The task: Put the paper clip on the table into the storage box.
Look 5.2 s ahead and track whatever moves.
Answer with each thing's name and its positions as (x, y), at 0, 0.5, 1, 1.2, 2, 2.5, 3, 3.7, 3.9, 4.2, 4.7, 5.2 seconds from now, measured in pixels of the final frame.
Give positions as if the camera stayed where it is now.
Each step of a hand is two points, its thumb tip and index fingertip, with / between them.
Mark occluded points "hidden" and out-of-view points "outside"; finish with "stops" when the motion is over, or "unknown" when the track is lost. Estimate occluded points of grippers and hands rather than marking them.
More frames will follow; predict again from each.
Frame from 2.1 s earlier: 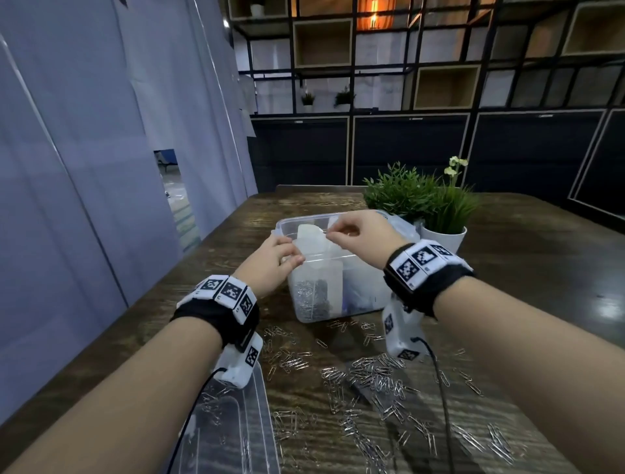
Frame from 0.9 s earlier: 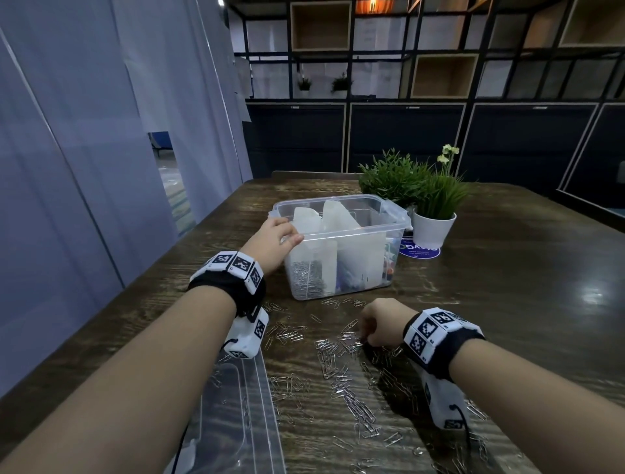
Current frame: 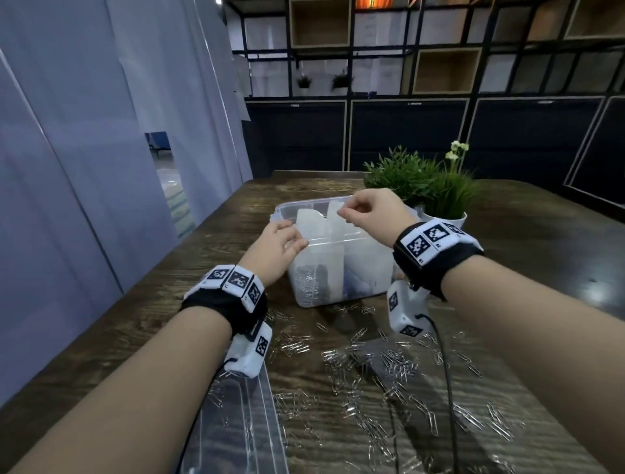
bunch of silver paper clips: hidden hidden hidden hidden hidden hidden hidden hidden hidden (401, 384) (390, 337) (320, 213)
left hand: (305, 241)/(303, 244) (304, 241)/(302, 244) (304, 240)/(303, 244) (304, 240)/(304, 244) (305, 240)/(303, 242) (275, 254)/(255, 240) (292, 325)/(278, 302) (353, 342)/(341, 337) (328, 249)/(322, 237) (314, 240)/(309, 243) (306, 239)/(302, 239) (300, 242)/(296, 239)
right hand: (339, 209)/(343, 216) (392, 383)/(375, 331) (392, 360)/(383, 348) (391, 351)/(386, 348) (318, 218)/(316, 215) (362, 263)/(362, 260) (334, 336)/(330, 309) (403, 374)/(388, 346) (410, 406)/(387, 357) (411, 387)/(400, 370) (396, 339)/(398, 339) (316, 217)/(321, 216)

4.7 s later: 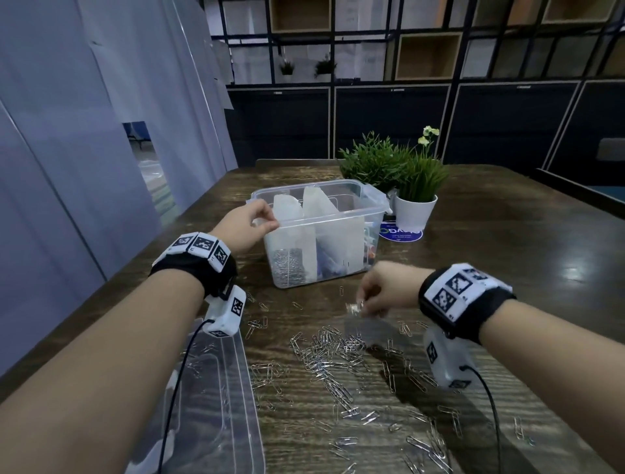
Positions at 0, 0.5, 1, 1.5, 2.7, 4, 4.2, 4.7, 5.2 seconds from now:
bunch of silver paper clips: (354, 309) (292, 197) hidden hidden hidden hidden hidden hidden hidden
left hand: (278, 222)/(273, 222) (272, 225)/(268, 223) (269, 225)/(266, 223) (266, 223)/(263, 220) (250, 221)/(248, 219) stops
right hand: (361, 311)/(362, 311) (287, 201)/(292, 201) (279, 263)/(284, 258) (253, 333)/(234, 309) (260, 188)/(258, 186) (297, 318)/(290, 317) (296, 315)/(291, 317) (260, 194)/(256, 195) (251, 314)/(246, 299)

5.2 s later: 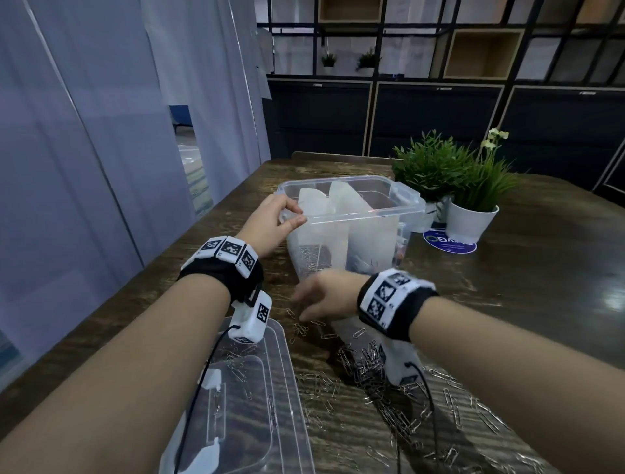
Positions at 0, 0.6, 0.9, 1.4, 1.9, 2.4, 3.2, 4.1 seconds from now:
bunch of silver paper clips: hidden hidden hidden (389, 376) (398, 332) (338, 216) hidden hidden
left hand: (303, 217)/(299, 213) (303, 216)/(300, 212) (305, 217)/(301, 214) (319, 223)/(314, 221) (330, 227)/(326, 226) (330, 228)/(325, 224) (409, 280)/(402, 264) (446, 403)/(434, 356)
right hand: (299, 318)/(292, 300) (328, 364)/(308, 344) (343, 355)/(328, 335) (400, 376)/(384, 367) (404, 329)/(397, 323) (338, 212)/(335, 210) (467, 352)/(466, 310) (463, 399)/(461, 368)

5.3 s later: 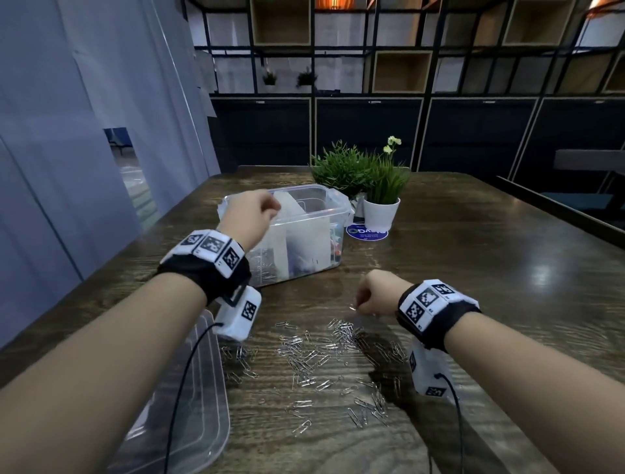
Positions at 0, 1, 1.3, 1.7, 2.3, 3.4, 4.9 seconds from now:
clear plastic storage box: (289, 235) (285, 234) (328, 241) (378, 247) stops
left hand: (274, 208)/(279, 207) (244, 225)/(242, 221) (286, 229)/(285, 227) (330, 279)/(311, 249) (319, 359)/(311, 332) (324, 342)/(318, 337) (345, 322)/(328, 324)
right hand: (359, 308)/(358, 310) (257, 210)/(263, 220) (306, 227)/(309, 229) (379, 298)/(385, 262) (375, 339)/(386, 308) (397, 329)/(400, 324) (397, 359)/(388, 344)

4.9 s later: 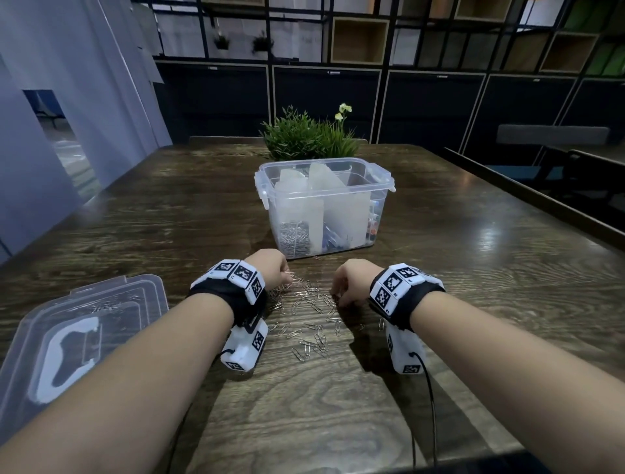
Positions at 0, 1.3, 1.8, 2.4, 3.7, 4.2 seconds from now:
left hand: (293, 277)/(278, 280) (263, 182)/(261, 178) (290, 279)/(282, 263) (290, 281)/(286, 279) (282, 305)/(277, 302) (279, 273)/(273, 278)
right hand: (339, 305)/(333, 294) (292, 175)/(294, 178) (309, 228)/(308, 230) (308, 281)/(312, 269) (315, 299)/(310, 298) (313, 275)/(311, 277)

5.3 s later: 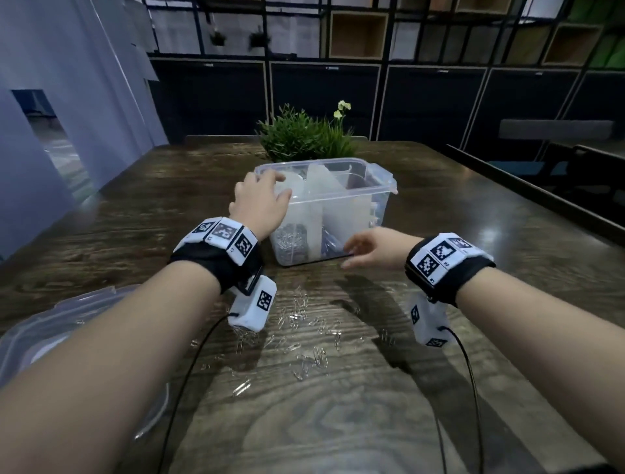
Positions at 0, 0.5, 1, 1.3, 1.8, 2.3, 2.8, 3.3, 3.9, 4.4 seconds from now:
bunch of silver paper clips: hidden hidden hidden hidden hidden (302, 331) (299, 316) (293, 174) hidden hidden
bunch of silver paper clips: hidden hidden hidden hidden hidden (291, 329) (287, 317) (256, 216) hidden hidden
left hand: (288, 188)/(282, 178) (270, 320)/(241, 306) (228, 299)/(222, 291) (263, 302)/(259, 301) (275, 316)/(269, 288) (294, 338)/(293, 323) (286, 316)/(284, 314) (253, 216)/(249, 217) (292, 185)/(292, 183) (277, 181)/(274, 178)
right hand: (340, 266)/(345, 254) (355, 354)/(372, 315) (323, 337)/(342, 292) (279, 345)/(294, 300) (294, 355)/(284, 306) (303, 334)/(297, 324) (302, 319)/(298, 309) (293, 174)/(294, 166) (312, 150)/(307, 163) (306, 228)/(308, 227)

